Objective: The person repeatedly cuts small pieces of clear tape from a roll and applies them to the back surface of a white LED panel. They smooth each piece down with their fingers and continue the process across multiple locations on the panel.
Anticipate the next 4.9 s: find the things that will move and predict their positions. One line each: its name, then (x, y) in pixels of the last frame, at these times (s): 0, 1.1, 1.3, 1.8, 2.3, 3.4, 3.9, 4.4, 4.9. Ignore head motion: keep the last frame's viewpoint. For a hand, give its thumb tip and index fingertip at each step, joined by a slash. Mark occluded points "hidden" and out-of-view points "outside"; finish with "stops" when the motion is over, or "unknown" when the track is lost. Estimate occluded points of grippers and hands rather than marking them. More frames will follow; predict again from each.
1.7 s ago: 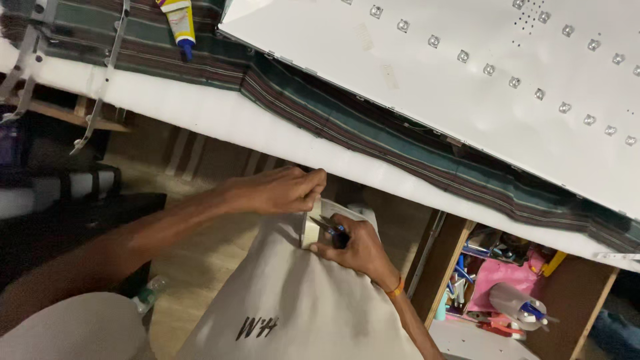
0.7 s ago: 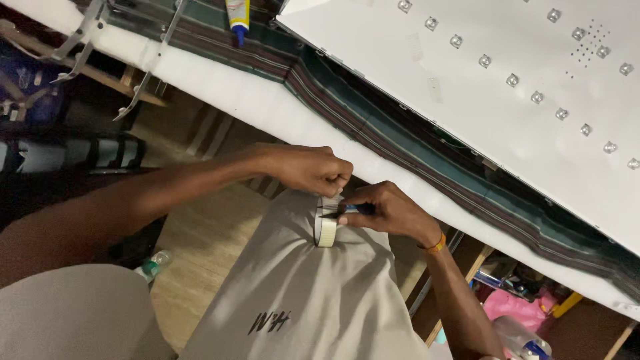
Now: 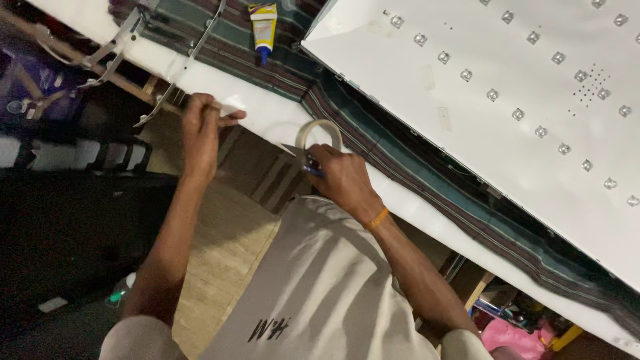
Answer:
roll of clear tape: (319, 140) (297, 113) stops
blue thread snips: (308, 161) (296, 105) stops
small piece of clear tape: (231, 107) (434, 199) (449, 202) (453, 197) (508, 182) (493, 152) (464, 131) (455, 139) (452, 141)
left hand: (217, 96)/(225, 103) (423, 186)/(416, 192) (439, 190)/(427, 197) (434, 168)/(424, 198) (420, 149)/(408, 168) (449, 149)/(444, 159) (433, 133)/(436, 154) (445, 144)/(433, 147) (444, 145)/(428, 147)
right hand: (311, 170)/(314, 160) (433, 216)/(444, 199) (448, 216)/(456, 211) (460, 219)/(462, 206) (506, 202)/(513, 195) (486, 169)/(495, 163) (459, 152)/(468, 144) (458, 155)/(466, 146) (467, 171)/(459, 144)

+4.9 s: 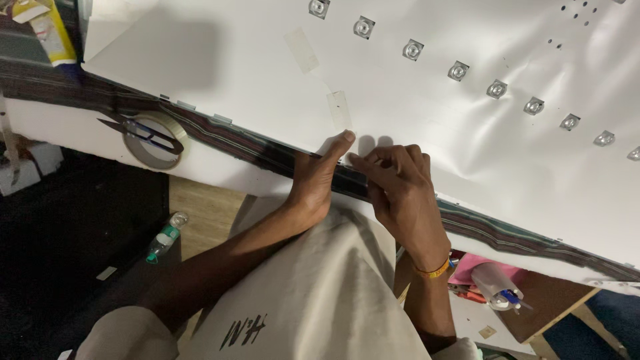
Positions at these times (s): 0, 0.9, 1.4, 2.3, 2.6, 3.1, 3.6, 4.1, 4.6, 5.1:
left hand: (349, 139)/(342, 130) (300, 134)/(330, 136) (300, 135)/(311, 163) (278, 146)/(319, 131) (237, 153)/(289, 150) (212, 165)/(263, 162) (212, 177)/(260, 173) (212, 176)/(247, 178) (261, 175)/(278, 189) (297, 220)/(302, 229)
right hand: (369, 184)/(351, 156) (341, 201)/(354, 158) (324, 197)/(336, 144) (268, 102)/(284, 46) (260, 105)/(276, 45) (186, 40)/outside (106, 59)/outside (204, 128)/(211, 85) (382, 248)/(388, 239) (349, 254)/(354, 249)

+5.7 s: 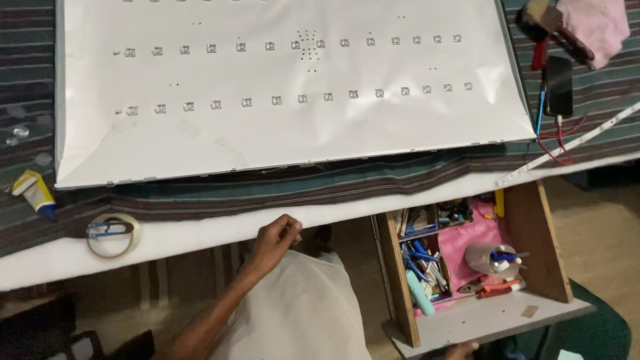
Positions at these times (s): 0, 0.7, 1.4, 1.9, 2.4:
white LED panel: (285, 60) (300, 85) (293, 44) outside outside
wooden drawer with tools: (475, 265) (475, 242) (466, 205) hidden hidden
left hand: (299, 226)/(298, 231) (302, 168)/(299, 160) (296, 121)/(297, 120) unknown
right hand: (477, 318)/(490, 333) (474, 287)/(455, 270) (509, 237)/(498, 231) (431, 137)/(423, 130) outside

